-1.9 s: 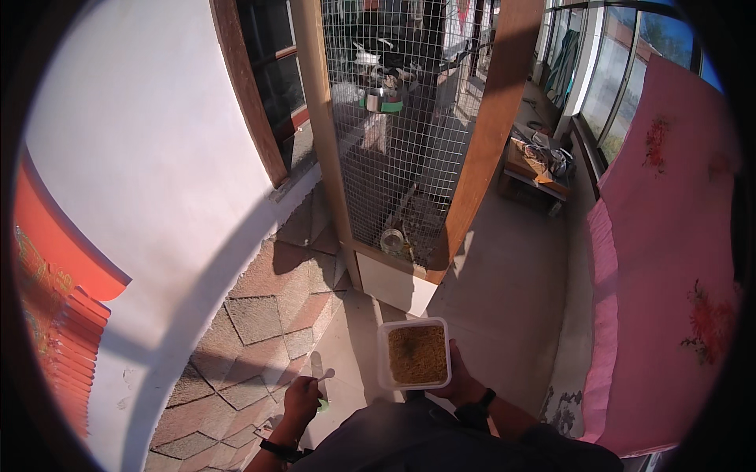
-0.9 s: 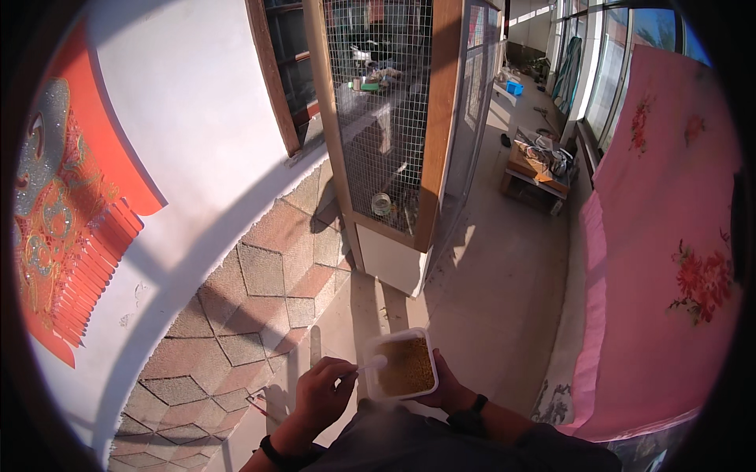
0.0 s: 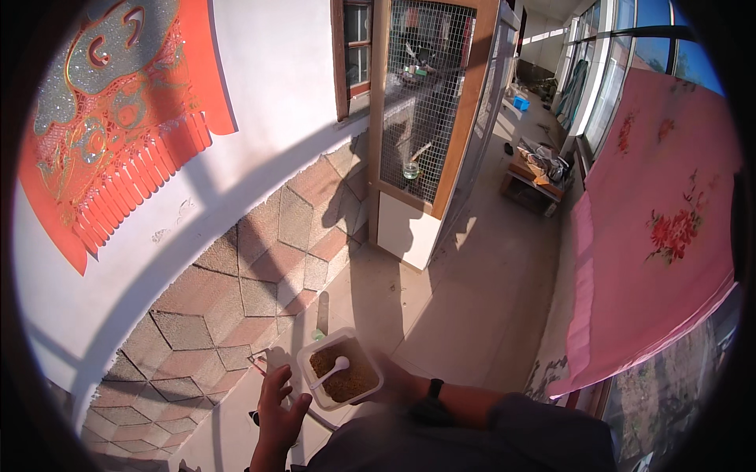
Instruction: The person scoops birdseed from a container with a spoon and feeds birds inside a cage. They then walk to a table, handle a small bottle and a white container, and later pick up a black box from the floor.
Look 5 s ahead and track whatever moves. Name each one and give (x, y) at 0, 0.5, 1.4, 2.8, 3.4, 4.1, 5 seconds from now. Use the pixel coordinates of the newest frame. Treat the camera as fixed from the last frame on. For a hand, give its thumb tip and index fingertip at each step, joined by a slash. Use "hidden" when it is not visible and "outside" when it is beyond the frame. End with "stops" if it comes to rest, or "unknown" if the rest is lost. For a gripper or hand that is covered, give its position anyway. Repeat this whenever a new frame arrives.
square plastic tub of birdseed: (341, 371) (314, 399) outside hidden hidden hidden hidden
small white plastic spoon: (333, 371) (307, 401) outside hidden hidden hidden hidden
left hand: (309, 397)/(287, 370) (293, 425)/(294, 408) outside unknown
right hand: (363, 362)/(335, 359) (337, 371)/(309, 390) outside unknown

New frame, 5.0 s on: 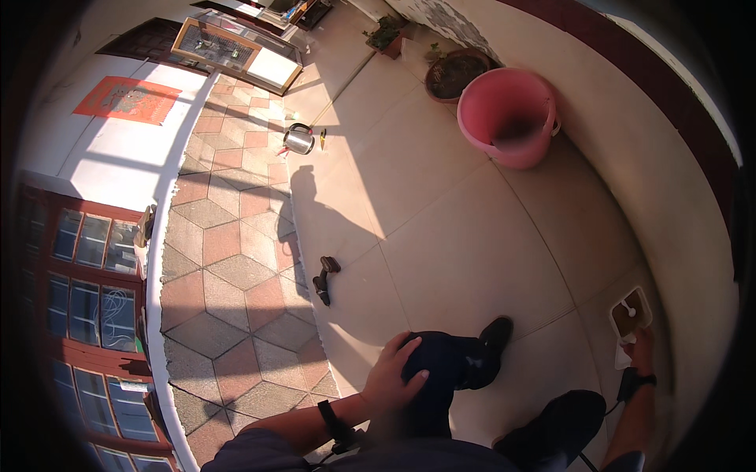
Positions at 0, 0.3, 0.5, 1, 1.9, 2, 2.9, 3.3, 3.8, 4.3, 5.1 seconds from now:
white square lid with blue floral print: (621, 358) (621, 358) (621, 358) (621, 358) (632, 350) (635, 357) (585, 428) (596, 365) (630, 330) (636, 307) (633, 301)
left hand: (426, 373)/(419, 337) (415, 373)/(401, 340) (410, 380)/(393, 349) (416, 388)/(396, 359) (418, 392)/(400, 366) (420, 391)/(401, 366) (572, 373)/(578, 351) (566, 336)/(566, 321) (563, 334)/(559, 310) (542, 345)/(540, 319) (539, 345)/(540, 318)
right hand: (637, 325)/(635, 322) (640, 315)/(638, 314) (643, 315)/(640, 315) (637, 338)/(645, 334) (614, 362)/(644, 343) (616, 368)/(645, 350) (622, 406)/(580, 365) (572, 375)/(623, 322) (601, 341)/(648, 297) (622, 318)/(655, 285) (617, 318)/(650, 284)

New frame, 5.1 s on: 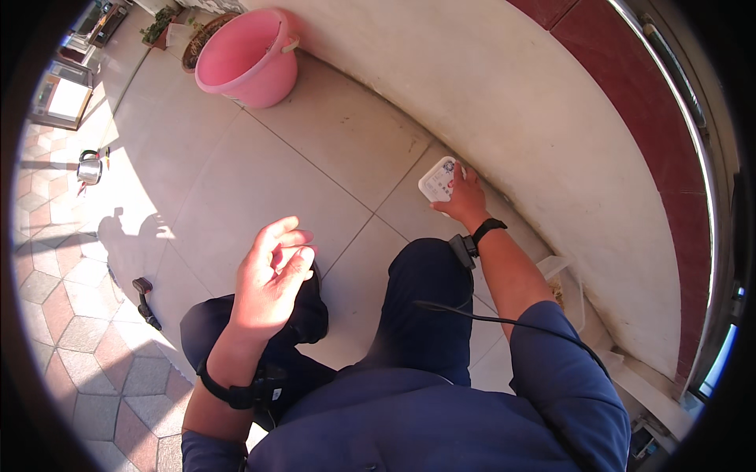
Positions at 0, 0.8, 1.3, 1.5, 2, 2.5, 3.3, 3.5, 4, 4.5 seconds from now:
left hand: (307, 251)/(297, 222) (314, 309)/(313, 292) outside outside unknown
right hand: (435, 207)/(458, 162) (374, 278)/(376, 235) unknown

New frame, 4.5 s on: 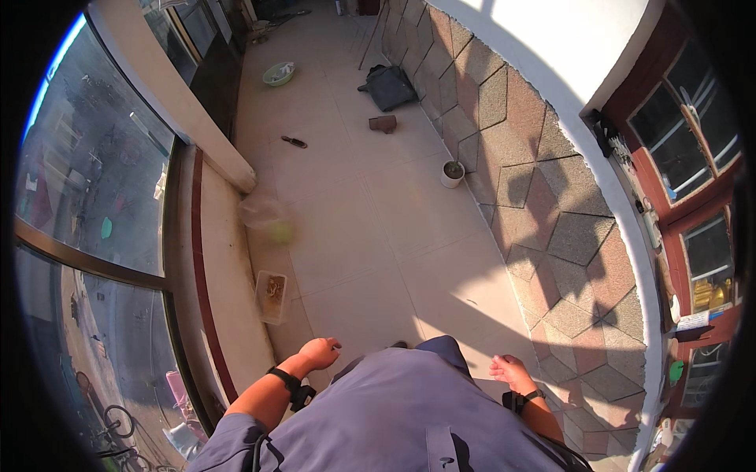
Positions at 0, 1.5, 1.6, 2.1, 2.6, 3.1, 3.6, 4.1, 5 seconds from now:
left hand: (337, 354)/(338, 348) (287, 85)/(286, 89) (288, 78)/(286, 84) (287, 50)/(287, 56) (293, 16)/(292, 19) (292, 10)/(292, 13) outside outside outside
right hand: (495, 358)/(492, 363) (377, 62)/(380, 68) (372, 51)/(375, 57) (356, 20)/(358, 24) (358, 11)/(359, 14) outside outside outside outside

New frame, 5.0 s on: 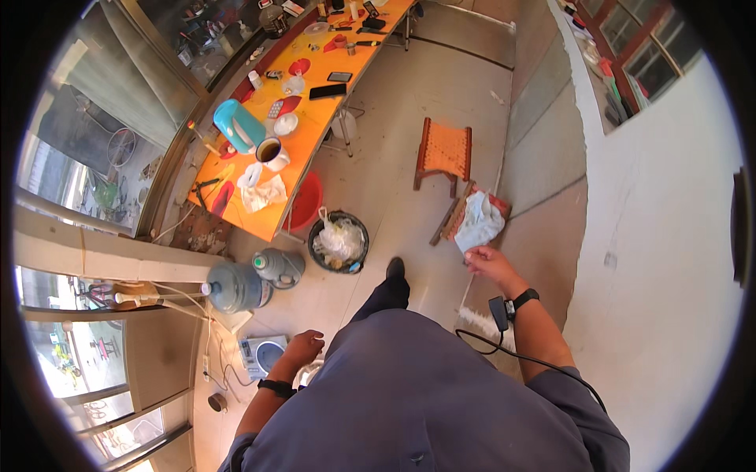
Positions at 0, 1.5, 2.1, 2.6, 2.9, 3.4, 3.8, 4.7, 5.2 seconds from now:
small phone with lit screen: (339, 77) (336, 80) (340, 89) (402, 27) (399, 13) (393, 7) stops
large black smartphone: (327, 91) (329, 101) (331, 101) (340, 63) (365, 37) (389, 14) (404, 5) (416, 16) (396, 1)
left hand: (321, 345)/(321, 339) (329, 114)/(331, 123) (325, 116)/(328, 120) (333, 76)/(333, 78) (359, 48)/(359, 49) (386, 22)/(384, 25) (401, 10)/(402, 14) (384, 61)/(385, 71) (339, 98)/(335, 108)
right hand: (468, 260)/(466, 259) (345, 93)/(347, 86) (345, 94)/(350, 97) (406, 31)/(407, 35) (401, 13)/(404, 17) (402, 10)/(403, 12) (413, 5)/(409, 11) (420, 6)/(422, 10) (397, 10)/(398, 13)

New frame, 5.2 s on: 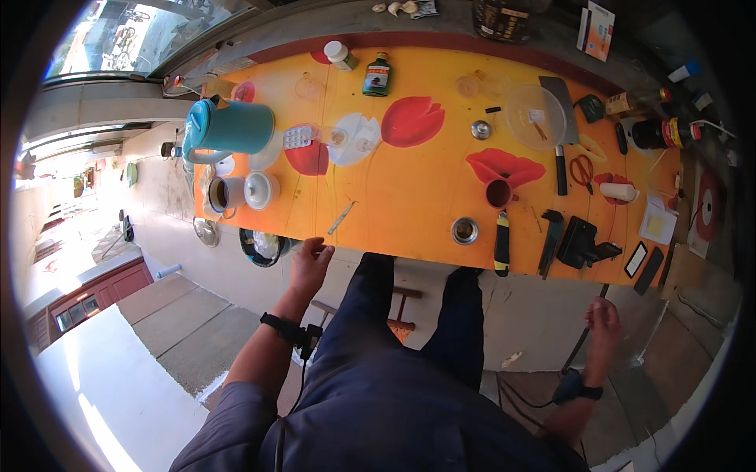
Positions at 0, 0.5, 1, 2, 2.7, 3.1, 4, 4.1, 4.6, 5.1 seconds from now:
clear glass decanter with gold base: (338, 137) (338, 137) (322, 121) (319, 9) (312, 10) stops
small clear stemmed shot glass: (365, 142) (365, 142) (383, 140) (394, 23) (365, 2) (359, 4) (350, 8) stops
small clear glass pitcher with handle: (310, 87) (310, 87) (310, 87) (310, 87) (311, 86) (301, 76) (285, 26) stops
small green glass bottle: (378, 77) (378, 77) (378, 77) (378, 77) (378, 77) (378, 77) (378, 77) (378, 77) (410, 81) (435, 80)
left hand: (330, 247)/(320, 239) (328, 144)/(317, 115) (312, 121)/(304, 101) outside (323, 93)/(303, 72) (314, 83)/(294, 65) (300, 50)/(277, 39) (352, 81)/(335, 69) (415, 98)/(394, 71) (440, 97)/(418, 72)
right hand: (595, 303)/(596, 297) (371, 169)/(376, 134) (381, 147)/(384, 132) (388, 31)/(394, 14) (362, 8)/outside (360, 8)/outside (495, 219)/(514, 196) (488, 240)/(508, 217) (488, 283)/(508, 263) (487, 290)/(504, 270)

